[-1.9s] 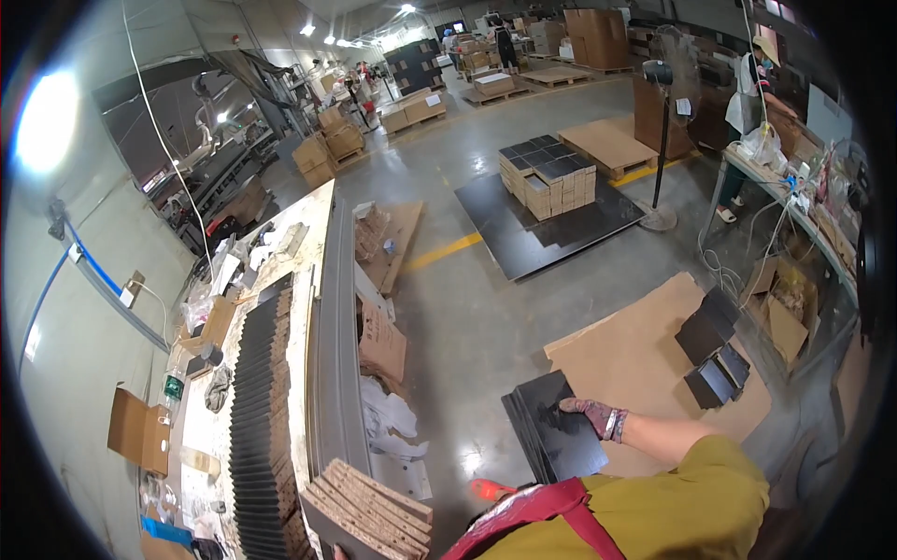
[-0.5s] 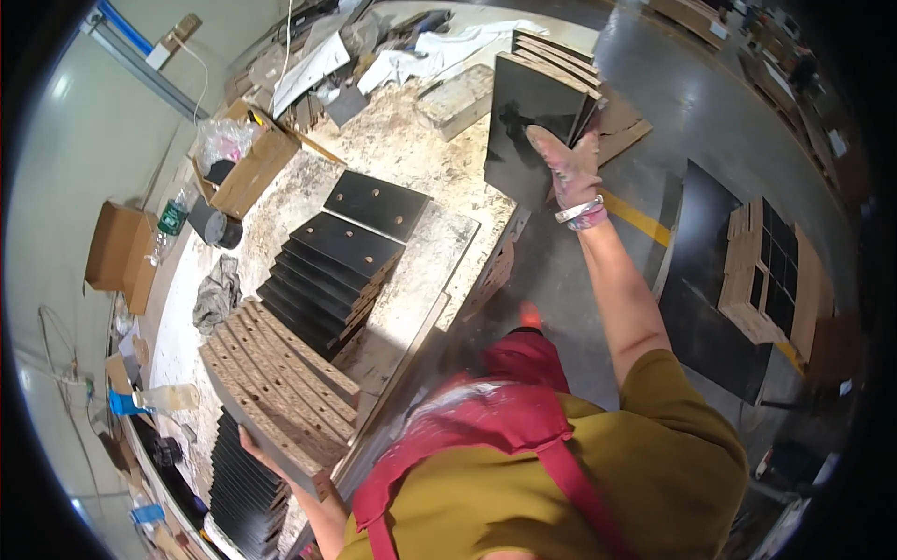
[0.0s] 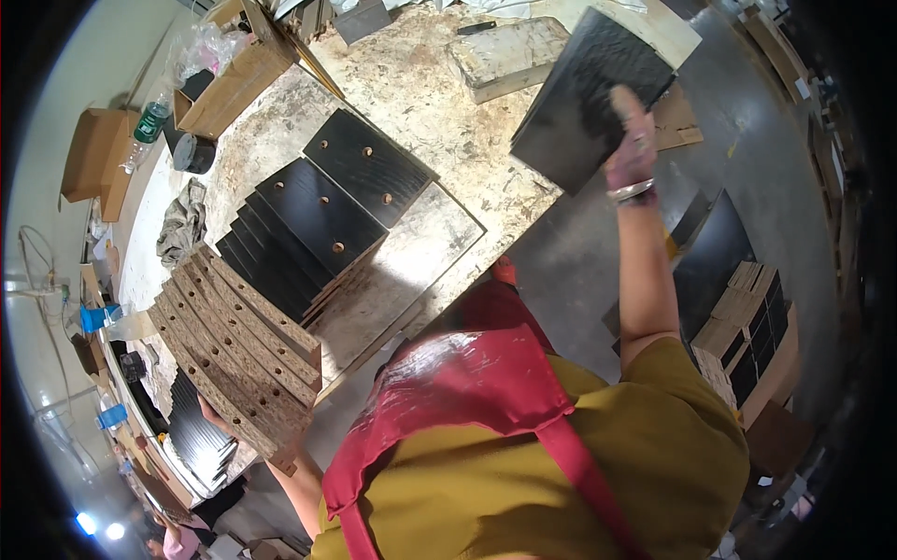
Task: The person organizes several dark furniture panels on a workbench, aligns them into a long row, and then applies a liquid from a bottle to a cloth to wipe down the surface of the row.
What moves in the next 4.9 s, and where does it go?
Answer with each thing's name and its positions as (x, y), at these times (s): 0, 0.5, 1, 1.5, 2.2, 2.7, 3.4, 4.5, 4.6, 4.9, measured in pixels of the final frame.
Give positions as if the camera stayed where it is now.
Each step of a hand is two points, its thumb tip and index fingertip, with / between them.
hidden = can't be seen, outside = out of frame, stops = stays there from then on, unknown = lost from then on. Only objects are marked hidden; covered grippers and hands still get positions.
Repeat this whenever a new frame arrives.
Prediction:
smaller stack of black panels: (591, 101) (554, 226) (584, 197) (417, 125) (382, 69) stops
larger stack of black panels: (235, 353) (261, 362) (281, 323) (284, 368) (287, 383) (298, 258) (621, 85) (534, 150) (535, 147) (505, 135)
left hand: (201, 398)/(209, 360) (216, 409)/(235, 377) (224, 382)/(244, 338) (247, 436)/(255, 385) (259, 449)/(262, 405) (247, 287)/(284, 244) (594, 151)/(563, 40) (557, 100)/(511, 123) (562, 92)/(512, 125) (554, 69)/(518, 105)
right hand: (622, 101)/(618, 80) (609, 190)/(561, 192) (589, 179)/(541, 188) (428, 75)/(417, 85) (377, 31)/(372, 42) (360, 130)/(342, 139) (625, 158)/(631, 101) (601, 156)/(560, 150) (595, 162)/(555, 152) (568, 146)/(499, 158)

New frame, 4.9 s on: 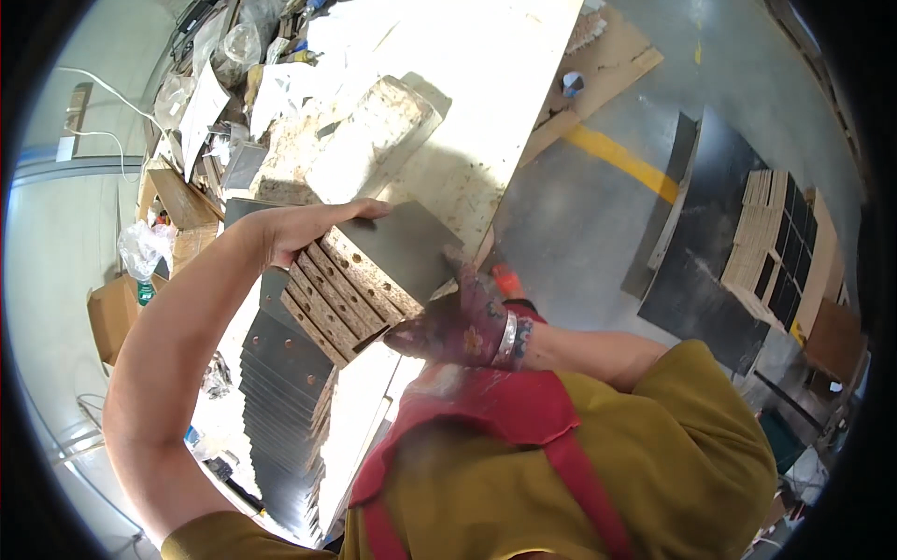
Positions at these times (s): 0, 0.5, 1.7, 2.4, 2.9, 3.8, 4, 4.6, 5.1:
larger stack of black panels: (371, 280) (412, 211) (315, 327) (313, 315) (304, 319) (306, 315) (306, 308) (314, 305) (309, 319)
black panel with three holes: hidden hidden (286, 362) (275, 387) (279, 382) (317, 372) (322, 366) (308, 369) (250, 386)
left hand: (376, 200)/(383, 222) (285, 306)/(275, 211) (336, 352)/(316, 317) (269, 384)/(228, 386) (286, 385)/(242, 388) (299, 361)/(260, 363) (296, 370)/(284, 359) (289, 372)/(284, 372) (216, 389)/(214, 383)
right hand: (441, 249)/(386, 287) (447, 184)/(417, 197) (298, 287)/(300, 304) (297, 280)/(303, 299) (286, 287)/(294, 305) (285, 289)/(296, 313) (286, 284)/(296, 306) (294, 279)/(302, 298) (294, 282)/(302, 303)

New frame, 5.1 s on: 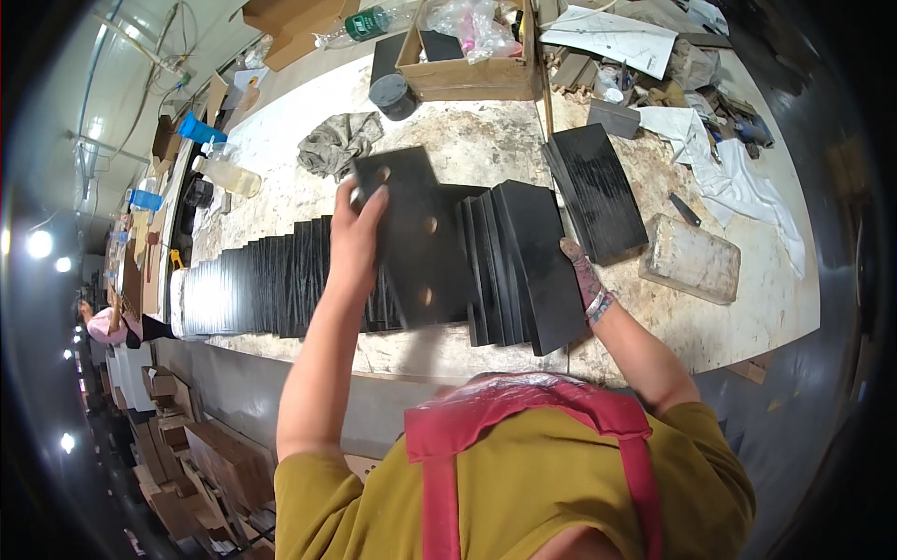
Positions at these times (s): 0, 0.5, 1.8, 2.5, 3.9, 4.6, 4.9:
larger stack of black panels: (524, 266) (531, 283) (589, 311) (560, 215) (520, 225) (534, 244) (519, 305)
black panel with three holes: (413, 235) (446, 191) (473, 228) (473, 228) (473, 228) hidden hidden
black panel with three holes: hidden hidden hidden hidden hidden (395, 93) (549, 231)
left hand: (383, 192)/(377, 179) (446, 149)/(438, 141) (530, 331)/(581, 297) (505, 281)/(476, 173) (486, 154)/(476, 150) (367, 94)/(366, 99) (510, 194)/(520, 197)
right hand: (562, 239)/(531, 248) (576, 261)/(547, 263) (593, 257)/(559, 251) (569, 179)/(539, 193) (577, 242)/(533, 227) (561, 240)/(546, 240) (536, 230)/(525, 229)

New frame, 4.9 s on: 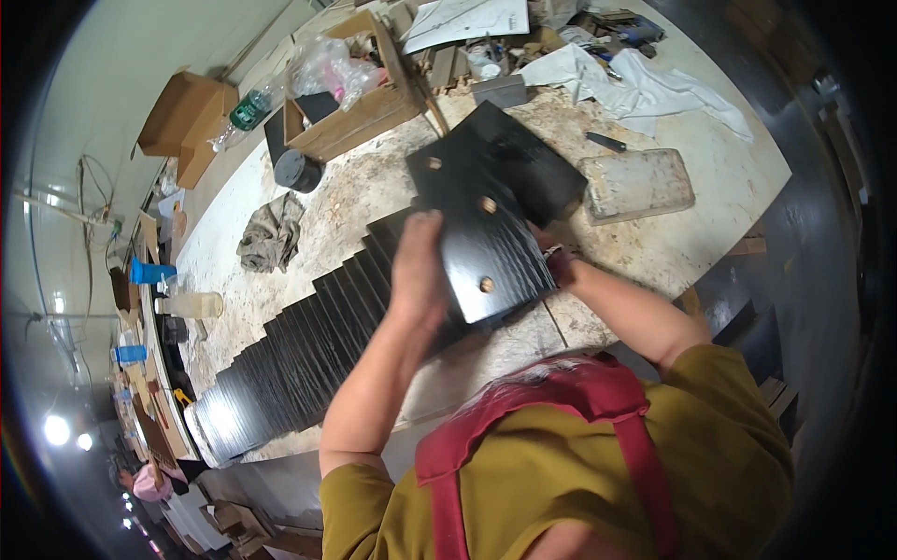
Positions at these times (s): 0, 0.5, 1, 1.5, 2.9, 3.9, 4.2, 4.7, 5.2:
smaller stack of black panels: (526, 157) (526, 157) (526, 157) (526, 157) (526, 157) (537, 175) (610, 189) (598, 197) (615, 193)
larger stack of black panels: (484, 311) (467, 213) stops
black panel with three holes: (481, 231) (518, 227) (510, 226) (519, 227) (521, 225) (552, 237) (556, 232) (534, 231) (534, 207)
stained whitish rectangular block: (636, 185) (656, 186) (649, 165) (686, 133) stops
thin black blade: (605, 141) (605, 141) (605, 141) (587, 133) (598, 117) stops
left hand: (429, 215)/(441, 212) (474, 212)/(476, 215) (467, 217)/(468, 219) (475, 223)/(476, 225) (479, 234)/(480, 234) (540, 237)/(532, 240) (539, 226)/(536, 228) (504, 229)/(492, 232) (506, 195)/(498, 179)
right hand: (477, 231)/(468, 235) (598, 223)/(598, 162) (637, 195)/(624, 150) (599, 136)/(601, 123) (615, 191)/(613, 171) (477, 167)/(478, 161) (536, 161)/(524, 153) (543, 168)/(534, 158) (558, 165)/(537, 143)

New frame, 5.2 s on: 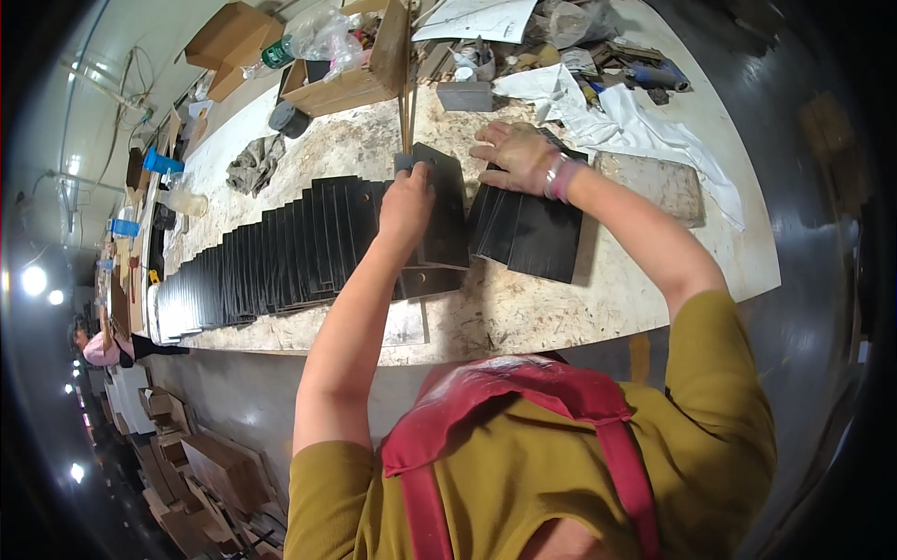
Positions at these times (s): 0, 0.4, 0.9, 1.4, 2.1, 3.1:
left hand: (427, 190)/(426, 173) (444, 191)/(443, 174) (458, 183)/(455, 181) (509, 180)/(481, 166) (533, 220)/(499, 175) (438, 195)/(458, 153)
right hand: (486, 177)/(476, 150) (561, 273)/(582, 234) (553, 249)/(584, 209) (557, 254)/(589, 212) (547, 262)/(572, 228) (540, 252)/(575, 220)

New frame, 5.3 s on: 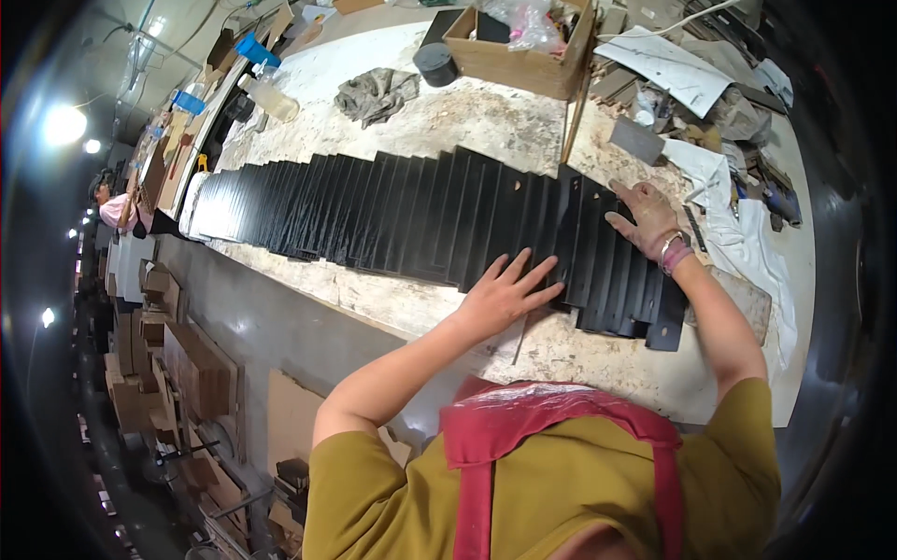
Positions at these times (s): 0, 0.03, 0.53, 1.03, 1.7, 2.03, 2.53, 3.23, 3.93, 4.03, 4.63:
smaller stack of black panels: (624, 273) (622, 273) (638, 267) (638, 267) (638, 267) (638, 267) (638, 267) (638, 267) (638, 267) (638, 267) (641, 291)
larger stack of black panels: (535, 235) (535, 235) (519, 237) (535, 224) (535, 224) (535, 224) (535, 224) (535, 224) (566, 241) (590, 238) (590, 238)
long row of overlapping black panels: (357, 210) (357, 210) (320, 208) (356, 212) (294, 213) (326, 220) (378, 196) stops
left hand: (531, 305)/(558, 284) (530, 300)/(558, 281) (484, 302)/(496, 262) (449, 313)/(459, 270) (295, 250)/(282, 253) (309, 256)/(289, 252) (479, 133)/(495, 114) (626, 167)/(618, 151) (598, 187)/(578, 188) (612, 163)/(608, 164) (671, 277)/(679, 262)
right hand: (616, 215)/(622, 184) (609, 218)/(613, 186) (451, 161)/(466, 143) (445, 189)/(467, 178) (314, 178)/(335, 152) (309, 204)/(315, 180) (649, 357)/(669, 344) (641, 358)/(647, 353) (535, 341)/(541, 321) (547, 366)/(544, 354) (662, 329)/(680, 324)

